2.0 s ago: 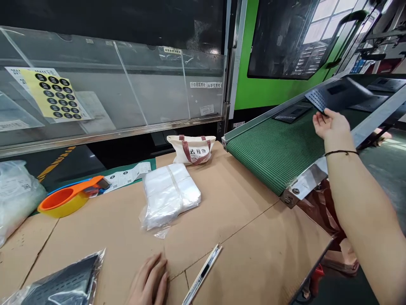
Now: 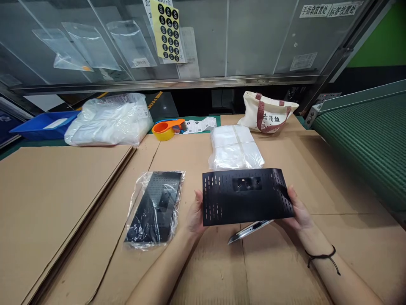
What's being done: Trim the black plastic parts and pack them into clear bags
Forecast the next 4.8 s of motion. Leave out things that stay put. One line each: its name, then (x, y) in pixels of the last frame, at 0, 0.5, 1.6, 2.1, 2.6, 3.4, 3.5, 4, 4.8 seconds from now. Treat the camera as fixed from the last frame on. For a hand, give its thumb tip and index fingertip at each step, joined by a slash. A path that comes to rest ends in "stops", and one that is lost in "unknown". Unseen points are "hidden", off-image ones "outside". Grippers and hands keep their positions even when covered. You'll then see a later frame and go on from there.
black perforated plastic panel: (247, 196) (247, 194) (250, 191) (250, 186) (251, 187) (242, 187) (245, 188) (302, 166) (295, 168)
left hand: (198, 188)/(222, 185) (198, 185)/(222, 185) (215, 193)/(211, 173) (219, 198)/(207, 174) (220, 200)/(206, 176) (215, 195)/(203, 175) (214, 192)/(208, 174) (232, 182)/(234, 180) (230, 171)/(233, 174)
right hand: (286, 185)/(269, 187) (294, 184)/(264, 190) (278, 192)/(287, 175) (272, 195)/(302, 172) (274, 193)/(300, 171) (263, 196)/(261, 189) (272, 196)/(268, 191) (314, 183)/(312, 176) (312, 188)/(308, 181)

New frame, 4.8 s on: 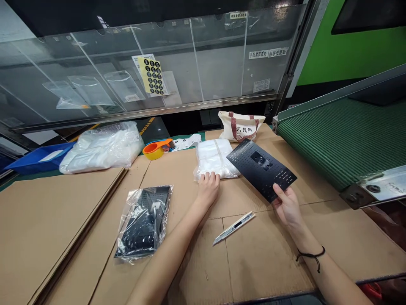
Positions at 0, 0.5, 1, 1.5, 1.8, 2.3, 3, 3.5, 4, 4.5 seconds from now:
black perforated plastic panel: (261, 169) (258, 169) (260, 169) (265, 168) (265, 199) (249, 218) (242, 230) (247, 211) (240, 218) (225, 214)
clear plastic bag: hidden hidden (213, 167) (216, 173) (218, 185) (225, 187) (223, 190) (218, 179) (215, 196) (220, 202)
left hand: (212, 179)/(216, 181) (195, 173)/(201, 171) (198, 175)/(203, 176) (206, 186)/(208, 190) (215, 197)/(213, 203) (222, 192)/(214, 198) (214, 188)/(211, 191) (220, 200)/(223, 202) (219, 202)/(224, 197) (234, 220)/(237, 214)
right hand: (273, 183)/(273, 178) (272, 184)/(271, 179) (273, 184)/(273, 178) (277, 187)/(277, 180) (277, 220)/(274, 214) (265, 243)/(259, 241) (268, 235)/(260, 230) (251, 238)/(248, 232) (251, 239)/(248, 234) (238, 243)/(238, 239)

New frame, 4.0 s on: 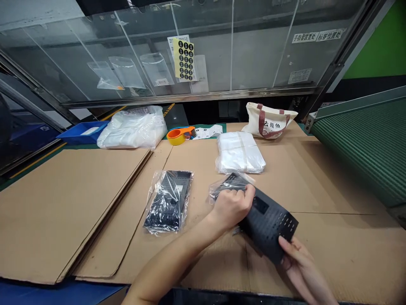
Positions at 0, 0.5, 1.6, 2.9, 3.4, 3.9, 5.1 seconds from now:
black perforated plastic panel: (257, 213) (243, 207) (205, 201) stops
black perforated plastic panel: hidden hidden hidden outside (344, 150) (238, 205) (216, 253)
clear plastic bag: (231, 188) (236, 195) (206, 199) stops
silver utility knife: (237, 231) (237, 231) (237, 231) (237, 231) (237, 231) hidden (226, 215)
left hand: (245, 194)/(249, 190) (263, 214)/(265, 209) (193, 243)/(197, 244) unknown
right hand: (277, 236)/(272, 231) (263, 237)/(261, 233) (199, 236)/(192, 230) outside unknown

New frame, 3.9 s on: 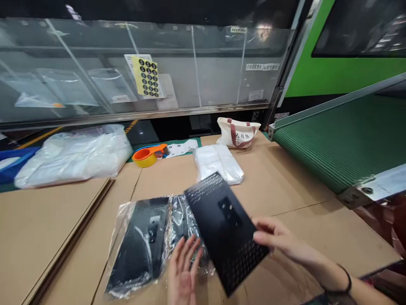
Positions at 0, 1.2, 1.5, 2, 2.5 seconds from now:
black perforated plastic panel: (227, 229) (210, 298) (210, 297) (211, 295) (208, 297)
left hand: (176, 263)/(182, 242) (201, 278)/(214, 276) (204, 280)/(212, 278) (203, 273)/(213, 270) (200, 272)/(213, 273)
right hand: (255, 238)/(252, 241) (237, 248)/(221, 240) (238, 256)/(223, 243) (237, 253)/(221, 237) (237, 250)/(221, 235)

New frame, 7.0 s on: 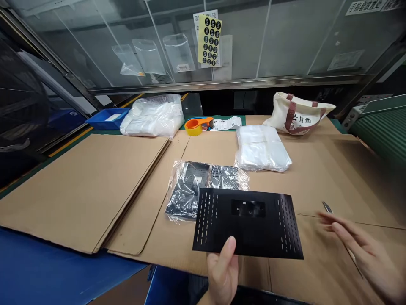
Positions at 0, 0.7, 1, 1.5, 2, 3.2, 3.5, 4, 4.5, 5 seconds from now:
black perforated plastic panel: (248, 222) (272, 225) (268, 230) (255, 218) (262, 221) (321, 198) (318, 198) (311, 193) (288, 183) (287, 179)
silver utility knife: (343, 237) (356, 245) stops
left hand: (229, 237)/(221, 213) (208, 225)/(214, 202) (207, 219)/(210, 199) (218, 225)/(201, 201) (221, 221)/(213, 187) (252, 163)/(250, 163) (252, 154)/(249, 154) (257, 156)/(253, 156) (258, 155)/(254, 155) (256, 137)/(253, 138)
right hand: (330, 223)/(319, 216) (325, 223)/(300, 222) (307, 245)/(289, 236) (290, 233)/(314, 204) (297, 232)/(286, 222) (328, 227)/(322, 218) (327, 227)/(320, 221) (315, 223)/(306, 219) (298, 210)/(289, 215) (297, 204)/(288, 204)

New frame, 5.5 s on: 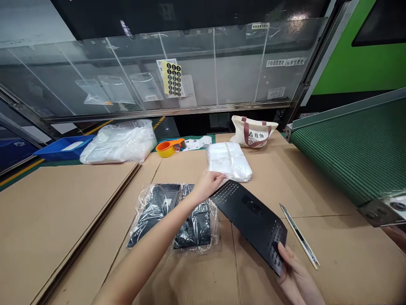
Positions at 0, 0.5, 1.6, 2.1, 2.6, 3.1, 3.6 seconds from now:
black perforated plastic panel: (252, 219) (252, 216) (253, 196) (249, 199) (244, 202) (245, 204) (232, 210)
clear plastic bag: (226, 171) (230, 182) (249, 192) (268, 190) (245, 204) (246, 207) (234, 213)
left hand: (225, 175)/(227, 183) (237, 195)/(239, 187) (261, 224)/(265, 206) (246, 245)/(249, 218) (224, 216)/(223, 195) (194, 190)/(198, 189) (222, 213)/(225, 202)
right hand: (277, 244)/(268, 239) (262, 247)/(263, 250) (256, 232)/(258, 232) unknown

